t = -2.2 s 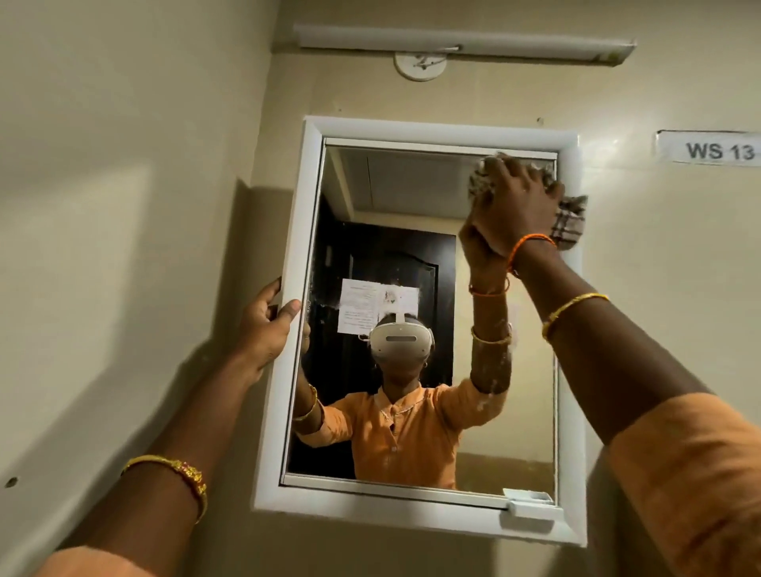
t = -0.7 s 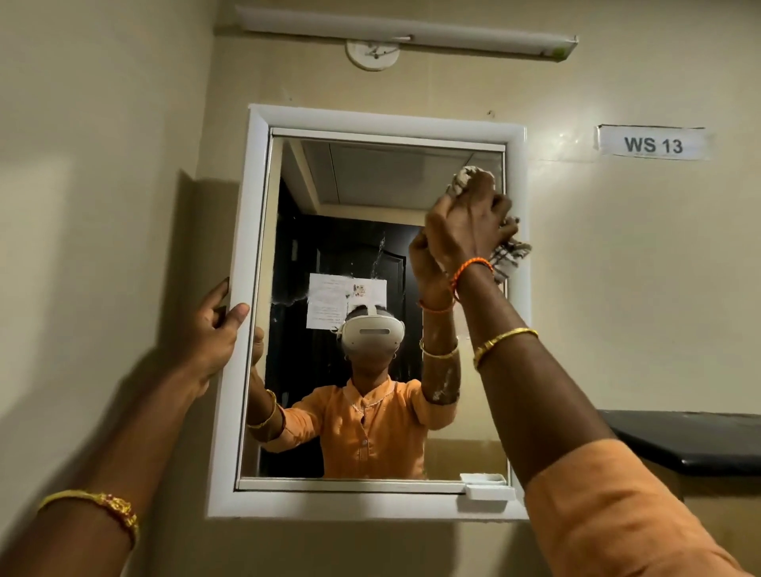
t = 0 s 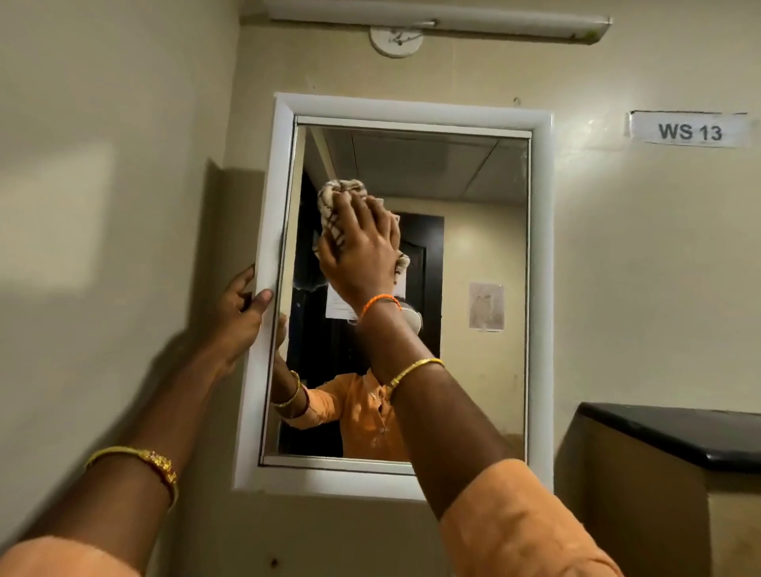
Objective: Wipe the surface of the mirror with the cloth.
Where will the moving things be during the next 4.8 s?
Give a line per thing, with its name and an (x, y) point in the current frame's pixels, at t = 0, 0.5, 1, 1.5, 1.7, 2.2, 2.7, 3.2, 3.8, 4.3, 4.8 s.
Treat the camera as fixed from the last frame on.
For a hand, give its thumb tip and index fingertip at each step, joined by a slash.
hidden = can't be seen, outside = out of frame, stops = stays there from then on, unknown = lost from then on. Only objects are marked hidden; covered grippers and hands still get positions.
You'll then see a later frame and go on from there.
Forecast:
checkered cloth: (354, 222) (480, 239) (307, 220) (289, 280) (308, 226) (286, 289) (385, 269) (356, 273) (498, 267) (507, 368) (485, 368)
left hand: (267, 287)/(255, 262) (270, 292)/(261, 269) (264, 288)/(261, 265) (221, 266)/(271, 270) (215, 271)/(263, 272) (229, 278)/(266, 280) (271, 314)/(255, 291) (270, 314)/(260, 293) (266, 317)/(253, 293) stops
right hand: (323, 238)/(342, 197) (460, 236)/(492, 208) (270, 238)/(287, 195) (268, 309)/(272, 260) (281, 247)/(294, 203) (260, 318)/(273, 267) (362, 281)/(390, 243) (327, 295)/(351, 251) (475, 277)/(509, 239) (487, 375)/(521, 340) (465, 372)/(507, 342)

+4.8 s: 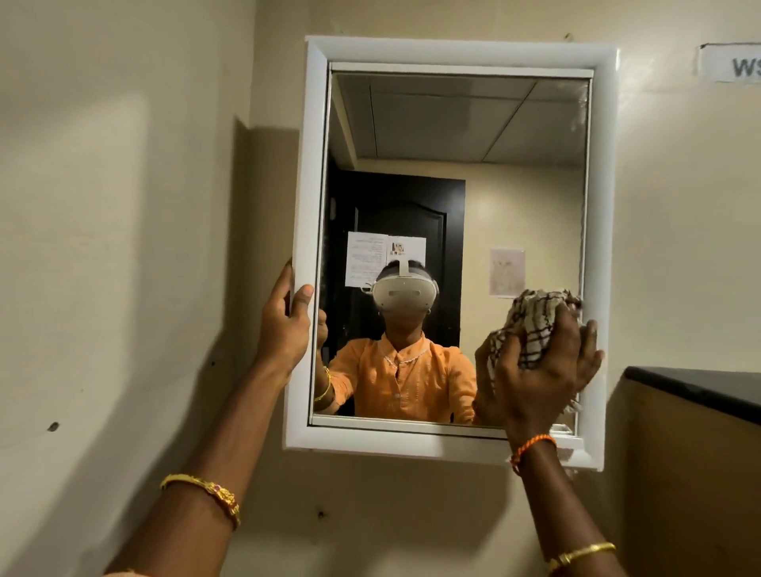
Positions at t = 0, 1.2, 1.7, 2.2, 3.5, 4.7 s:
checkered cloth: (537, 331) (340, 335) (344, 386) (490, 354) (409, 437) (372, 383)
left hand: (307, 284)/(295, 258) (288, 287)/(325, 283) (311, 297)/(307, 277) (299, 362)/(311, 375) (299, 366)/(303, 364) (289, 374)/(309, 369)
right hand: (517, 335)/(561, 304) (317, 355)/(316, 307) (322, 416)/(312, 370) (464, 372)/(476, 325) (373, 442)/(403, 413) (328, 399)/(331, 345)

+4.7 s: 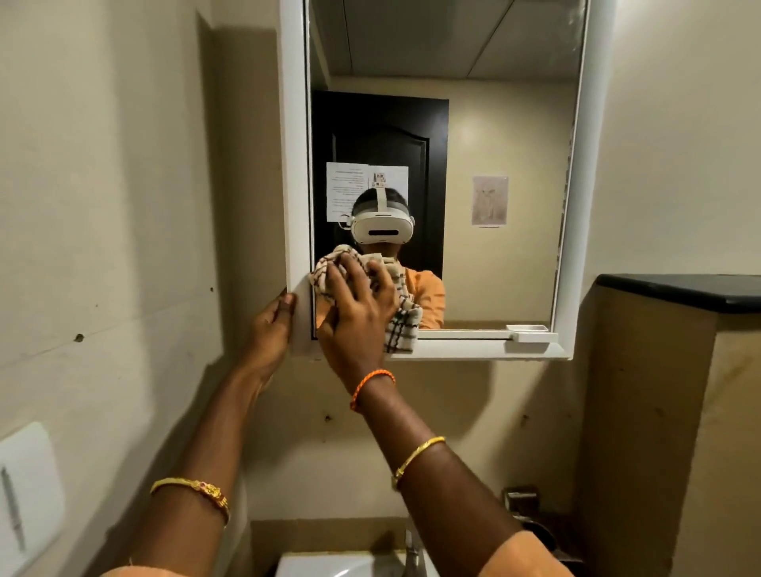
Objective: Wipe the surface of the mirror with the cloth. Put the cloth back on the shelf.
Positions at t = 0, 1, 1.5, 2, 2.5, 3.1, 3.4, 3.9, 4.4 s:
checkered cloth: (371, 295) (508, 350) (444, 421) (442, 503) (497, 532) (615, 373) (705, 285) (693, 274) (746, 276)
left hand: (290, 294)/(308, 289) (332, 333)/(288, 305) (399, 377)/(419, 382) (444, 488)/(440, 472) (487, 507)/(496, 519) (612, 385)/(595, 374) (687, 277)/(636, 265) (674, 269)/(630, 271) (682, 241)/(667, 240)
right hand: (332, 311)/(330, 262) (457, 375)/(443, 358) (473, 403)/(458, 391) (459, 495)/(447, 504) (529, 560)/(497, 532) (638, 355)/(647, 336) (720, 256)/(758, 251) (746, 266)/(738, 271) outside

